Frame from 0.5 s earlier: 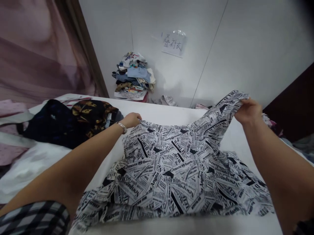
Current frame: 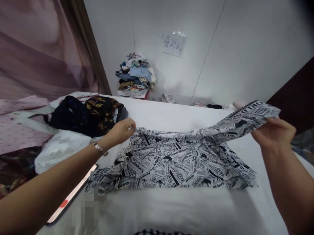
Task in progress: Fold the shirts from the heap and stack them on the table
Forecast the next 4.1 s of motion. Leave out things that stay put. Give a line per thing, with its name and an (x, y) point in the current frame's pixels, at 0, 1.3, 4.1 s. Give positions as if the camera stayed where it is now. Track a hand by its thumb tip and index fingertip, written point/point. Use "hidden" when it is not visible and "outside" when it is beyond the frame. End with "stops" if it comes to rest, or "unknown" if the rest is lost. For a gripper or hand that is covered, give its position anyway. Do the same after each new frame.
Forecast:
black-and-white newspaper-print shirt: (174, 160) (168, 162) (168, 162)
left hand: (133, 129)/(135, 130) (152, 154)/(156, 141) (140, 134)/(136, 139)
right hand: (269, 119)/(277, 113) (190, 133)/(189, 132) (215, 143)/(219, 148)

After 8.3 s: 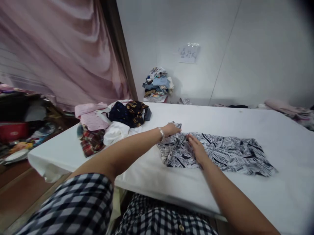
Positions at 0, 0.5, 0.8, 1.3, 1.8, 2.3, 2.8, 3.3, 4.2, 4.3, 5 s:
black-and-white newspaper-print shirt: (213, 152) (217, 151) (216, 152) (210, 151) (209, 151) (211, 151) (211, 152) (211, 151) (224, 151) (224, 152) (221, 152)
right hand: (188, 139)/(185, 135) (198, 136)/(197, 129) (181, 159)/(177, 145) (199, 165)/(192, 158) (201, 145)/(198, 140) (183, 138)/(186, 131) (194, 138)/(192, 134) (178, 143)/(181, 138) (221, 135)/(209, 136) (225, 140)/(216, 139) (224, 155)/(229, 146)

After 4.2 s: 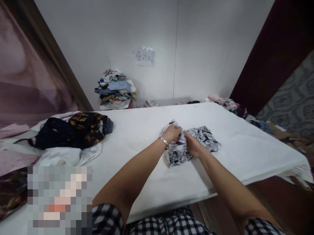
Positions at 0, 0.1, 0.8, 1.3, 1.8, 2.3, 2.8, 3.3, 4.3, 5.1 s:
black-and-white newspaper-print shirt: (189, 144) (190, 145) (188, 145) (169, 151) (149, 161) (154, 158) (156, 157) (156, 157) (155, 128) (155, 153)
left hand: (182, 130)/(179, 129) (184, 128)/(182, 129) (168, 133)/(163, 134) (150, 141)/(146, 138) (125, 151)/(119, 151) (133, 142)/(135, 144) (139, 140)/(139, 143) (146, 140)/(140, 132) (142, 120)/(144, 119) (140, 142)/(140, 147)
right hand: (184, 132)/(176, 134) (188, 134)/(182, 135) (190, 147)/(193, 138) (175, 160)/(167, 150) (159, 163)/(157, 153) (165, 158)/(162, 149) (169, 156)/(168, 149) (172, 166)/(177, 160) (170, 132)/(171, 130) (169, 143)/(173, 139)

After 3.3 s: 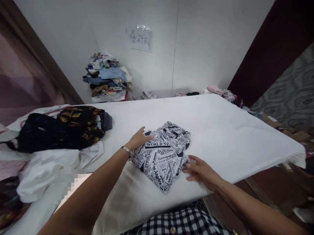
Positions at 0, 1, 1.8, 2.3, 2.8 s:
black-and-white newspaper-print shirt: (163, 153) (165, 123) (164, 149) stops
left hand: (153, 136)/(144, 126) (151, 115)/(151, 114) (147, 139)/(146, 143) (147, 148)/(144, 146) unknown
right hand: (186, 163)/(187, 155) (184, 128)/(183, 126) (179, 139)/(180, 133) (180, 145)/(179, 139) (181, 149)/(182, 135)

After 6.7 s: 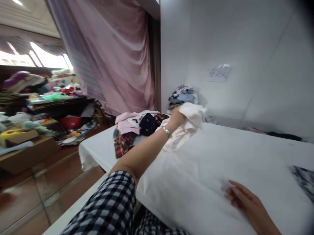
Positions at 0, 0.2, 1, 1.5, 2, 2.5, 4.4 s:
white satin shirt: (184, 125) (207, 162) (215, 167) (211, 172) (209, 171) (208, 180) (242, 161)
left hand: (187, 112)/(189, 111) (238, 177)/(242, 167) (200, 178)/(204, 180) (181, 167)/(179, 162) (177, 161)/(176, 164) (181, 173)/(186, 168) (268, 97)/(270, 92)

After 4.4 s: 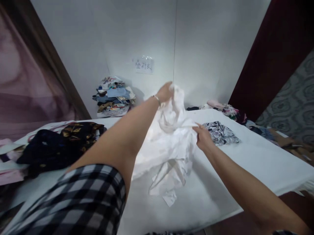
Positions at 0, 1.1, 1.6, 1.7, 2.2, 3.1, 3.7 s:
white satin shirt: (169, 145) (157, 161) (160, 165) (160, 165) (144, 168) (152, 163) (152, 160)
left hand: (172, 87)/(173, 83) (126, 193)/(134, 190) (125, 176)/(125, 171) (119, 167)/(120, 161) (108, 152)/(109, 155) (107, 140)/(108, 141) (129, 213)/(134, 202)
right hand: (192, 127)/(190, 122) (218, 152)/(218, 149) (201, 141)/(200, 139) (188, 139)/(187, 137) (158, 136)/(157, 135) (191, 137)/(189, 137) (209, 164)/(210, 156)

